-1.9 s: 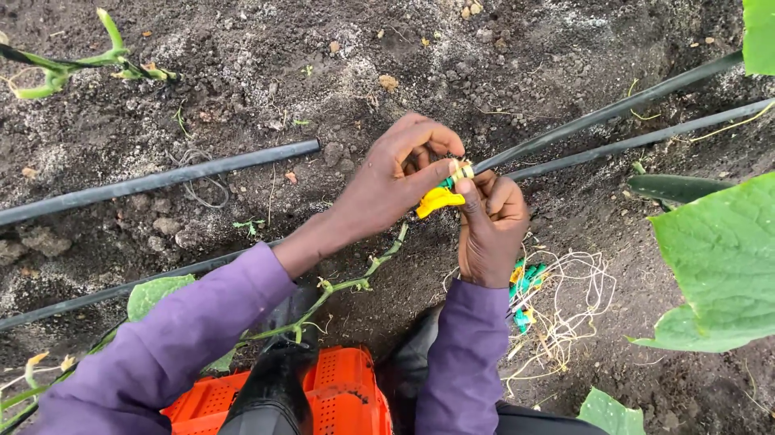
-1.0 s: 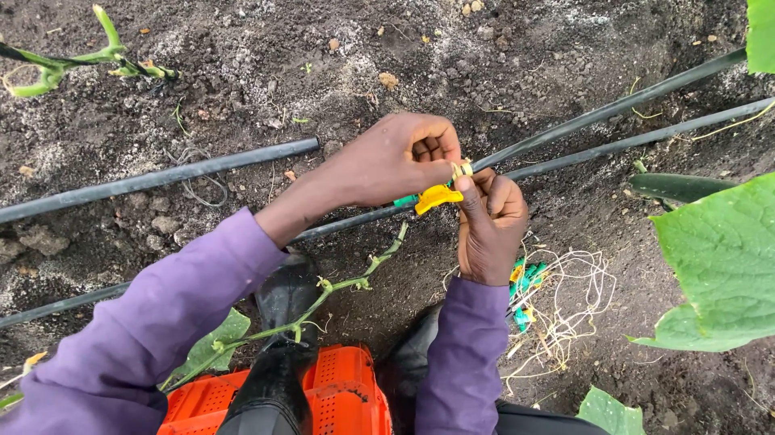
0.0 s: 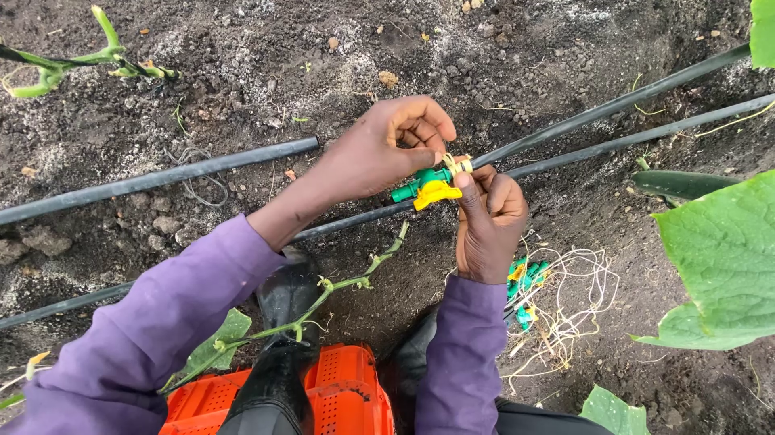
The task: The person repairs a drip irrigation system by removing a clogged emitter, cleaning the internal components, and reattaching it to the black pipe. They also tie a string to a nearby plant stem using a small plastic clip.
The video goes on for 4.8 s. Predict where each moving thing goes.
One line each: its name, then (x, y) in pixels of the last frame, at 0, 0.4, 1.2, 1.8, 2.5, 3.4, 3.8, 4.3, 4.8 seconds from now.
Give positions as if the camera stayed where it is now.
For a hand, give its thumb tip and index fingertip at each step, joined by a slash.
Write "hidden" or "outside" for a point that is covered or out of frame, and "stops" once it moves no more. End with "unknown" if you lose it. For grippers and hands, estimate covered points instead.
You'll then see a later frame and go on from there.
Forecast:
green valve with yellow handle: (431, 186) (434, 186) (443, 174) (428, 164) (441, 172) (425, 158) (419, 140) (421, 141) (426, 146)
black drip pipe with tied end: (605, 109) (609, 109) (610, 87) (606, 80) (608, 90) (601, 101) (601, 69) (605, 60) (591, 83)
short cream string tie: (458, 164) (459, 165) (461, 159) (454, 151) (462, 152) (452, 151) (448, 133) (451, 127) (451, 134)
left hand: (432, 160)/(453, 141) (440, 163)/(444, 145) (453, 185)/(436, 192) (450, 175)/(449, 142) (439, 186)/(459, 153) (442, 167)/(454, 149) (436, 147)/(444, 129) (422, 151)/(449, 115) (423, 152)/(457, 123)
right hand: (460, 175)/(490, 214) (459, 174)/(493, 214) (462, 165)/(490, 203) (467, 159)/(469, 162) (463, 164)/(451, 179) (448, 173)/(442, 194) (457, 158)/(436, 171) (474, 136)/(458, 136) (468, 130)/(459, 124)

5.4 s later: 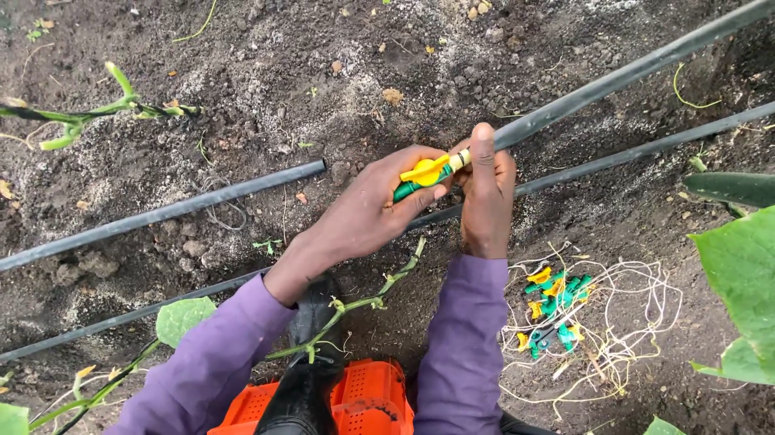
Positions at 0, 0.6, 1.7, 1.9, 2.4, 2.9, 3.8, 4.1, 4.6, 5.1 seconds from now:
green valve with yellow handle: (425, 174) (430, 172) (414, 161) (414, 158) (411, 154) (418, 164) (415, 167) (416, 168) (417, 163) (411, 155)
black drip pipe with tied end: (620, 79) (615, 86) (615, 65) (612, 68) (612, 68) (617, 78) (608, 72) (605, 72) (597, 72) (585, 69)
short cream string tie: (459, 160) (453, 162) (445, 147) (447, 146) (450, 147) (458, 156) (450, 150) (447, 148) (445, 146) (444, 139)
left hand: (435, 189)/(453, 156) (426, 185)/(448, 148) (420, 175)/(438, 138) (427, 172)/(438, 143) (426, 173)/(433, 172) (429, 178)/(439, 168) (421, 176)/(437, 144) (414, 176)/(433, 137) (405, 176)/(424, 132) (386, 174)/(403, 145)
right hand: (489, 137)/(451, 157) (467, 136)/(448, 173) (533, 147)/(489, 168) (507, 146)/(496, 154) (475, 148)/(477, 127) (501, 147)/(503, 122) (490, 144)/(490, 123) (478, 149)/(480, 123) (464, 148)/(468, 124) (454, 145)/(450, 128)

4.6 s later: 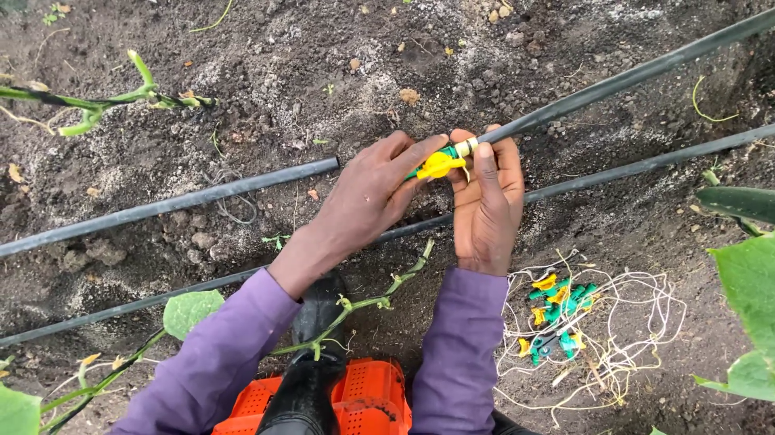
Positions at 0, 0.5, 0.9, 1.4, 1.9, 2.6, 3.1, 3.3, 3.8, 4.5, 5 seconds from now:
green valve with yellow handle: (437, 163) (431, 155) (431, 155) (429, 151) (439, 174) (435, 188) (401, 155) (395, 152) stops
black drip pipe with tied end: (624, 80) (613, 76) (609, 80) (605, 79) (583, 103) (582, 108) (566, 82) (556, 84) stops
black drip pipe with cut end: (170, 204) (170, 204) (170, 204) (170, 204) (137, 214) (134, 220) (104, 241) (87, 237) (79, 245) stops
short cream string tie: (466, 147) (464, 141) (465, 141) (466, 139) (468, 149) (469, 163) (438, 136) (432, 133) stops
left hand: (424, 176)/(447, 132) (406, 173)/(424, 145) (399, 175)/(413, 151) (399, 177)/(406, 159) (303, 184)/(294, 165) (287, 191)/(283, 176) (288, 190)/(298, 178) (294, 179)/(305, 162) (322, 182)/(323, 166) (324, 185)/(329, 168) (325, 182)/(329, 163)
right hand: (485, 151)/(488, 127) (475, 147)/(470, 130) (451, 146)/(457, 134) (459, 146)/(458, 138) (479, 147)/(469, 138) (514, 136)/(473, 147) (481, 110)/(440, 127) (477, 110)/(435, 127) (474, 110)/(431, 128) stops

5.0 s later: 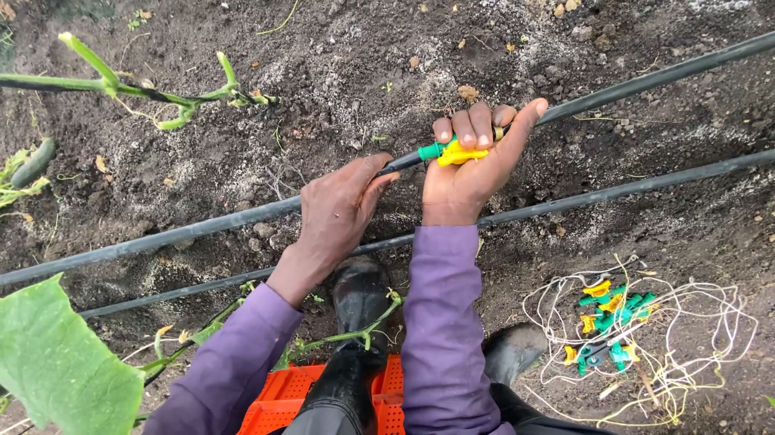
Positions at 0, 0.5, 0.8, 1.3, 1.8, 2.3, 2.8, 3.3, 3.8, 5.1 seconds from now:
green valve with yellow handle: (458, 151) (453, 151) (449, 151) (445, 149) (445, 151) (445, 147) (445, 144) (444, 143) (440, 132) (447, 127)
black drip pipe with tied end: (642, 82) (640, 82) (634, 81) (624, 81) (630, 82) (621, 83) (619, 81) (625, 78) (618, 72) (645, 60)
black drip pipe with cut end: (211, 225) (208, 225) (207, 218) (206, 218) (201, 219) (213, 214) (212, 216) (194, 225) (210, 196) (232, 193)
short cream string tie: (499, 133) (492, 134) hidden hidden hidden (470, 137) (466, 134) (465, 128) (463, 123) (469, 120)
left hand: (390, 176)/(394, 157) (395, 178)/(390, 164) (394, 171)/(394, 160) (400, 167)/(401, 156) (404, 174)/(402, 163) (412, 170)/(406, 159) (405, 162)/(411, 156) (418, 166)/(414, 153) (420, 146)/(414, 141) (422, 147)/(413, 149)
right hand: (546, 109)/(501, 125) (536, 108)/(494, 126) (526, 106)/(488, 125) (512, 107)/(481, 123) (505, 109)/(476, 132) (507, 108)/(476, 127) (507, 108)/(475, 123) (496, 107)/(473, 119) (497, 94)/(468, 111) (471, 156)/(476, 101)

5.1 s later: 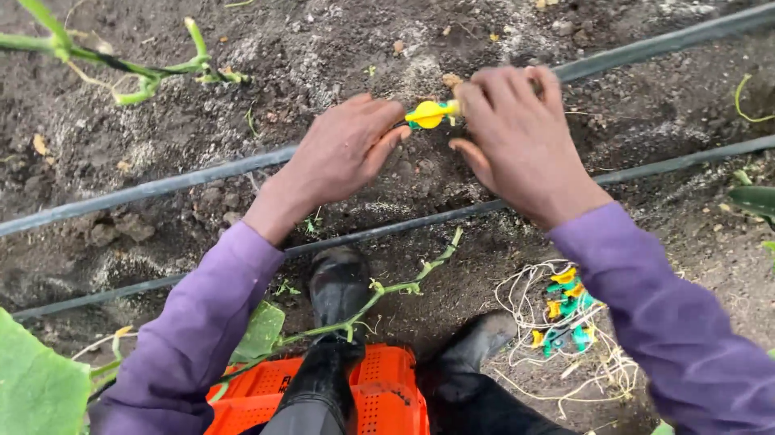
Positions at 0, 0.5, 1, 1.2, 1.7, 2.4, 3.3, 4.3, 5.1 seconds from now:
green valve with yellow handle: (430, 115) (437, 134) stops
black drip pipe with tied end: (624, 56) (597, 83) (591, 87) (587, 87) (580, 94) (588, 98) (575, 96) (583, 93) (583, 90)
black drip pipe with cut end: (203, 176) (201, 197) (198, 194) (198, 193) (191, 205) (185, 204) (183, 204) (191, 206) (200, 207)
left hand: (405, 135)/(395, 136) (415, 155)/(406, 146) (416, 156)/(412, 139) (411, 159)/(402, 153) (376, 169)/(358, 180) (387, 171)/(371, 158) (403, 166)/(384, 150) (410, 161)/(394, 163) (395, 173)/(400, 159)
right hand: (453, 146)/(460, 89) (433, 155)/(429, 116) (428, 154)/(427, 128) (426, 153)/(430, 124) (421, 155)/(429, 123) (420, 162)/(426, 130) (420, 157)/(426, 126) (429, 162)/(430, 129) (424, 160)/(429, 123)

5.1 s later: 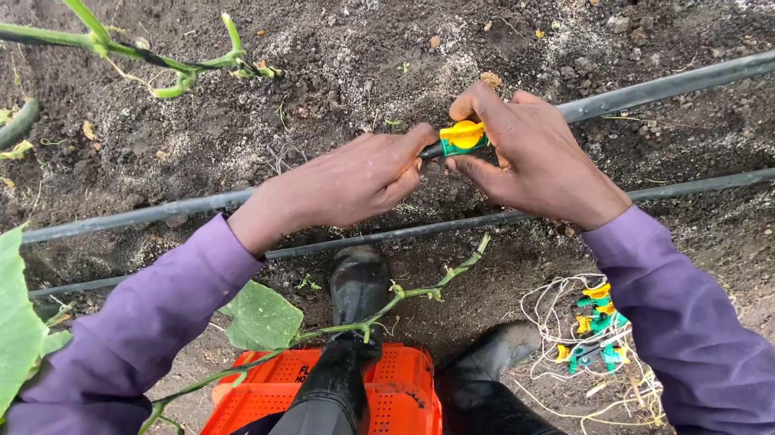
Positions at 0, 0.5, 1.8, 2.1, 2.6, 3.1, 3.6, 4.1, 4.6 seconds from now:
green valve with yellow handle: (464, 138) (462, 135) (453, 138) (452, 134) (451, 129) (451, 126) (451, 103) (448, 93) (450, 68)
black drip pipe with tied end: (634, 93) (628, 95) (627, 96) (626, 93) (626, 89) (626, 86) (604, 61) (587, 59) (535, 50)
black drip pipe with cut end: (223, 201) (219, 197) (214, 191) (212, 184) (214, 178) (225, 176) (233, 155) (235, 150) (249, 130)
left hand: (420, 175)/(425, 160) (422, 162)/(417, 162) (422, 173)/(401, 148) (422, 165)/(406, 144) (428, 151)/(408, 144) (430, 144)/(410, 135) (426, 121)/(416, 103) (417, 116)/(410, 99) (404, 95)/(404, 77)
right hand: (451, 162)/(458, 123) (454, 159)/(458, 120) (450, 159)/(452, 127) (448, 156)/(451, 120) (449, 151)/(451, 116) (457, 146)/(451, 109) (463, 115)/(451, 87) (456, 113)/(451, 72) (533, 128)/(544, 84)

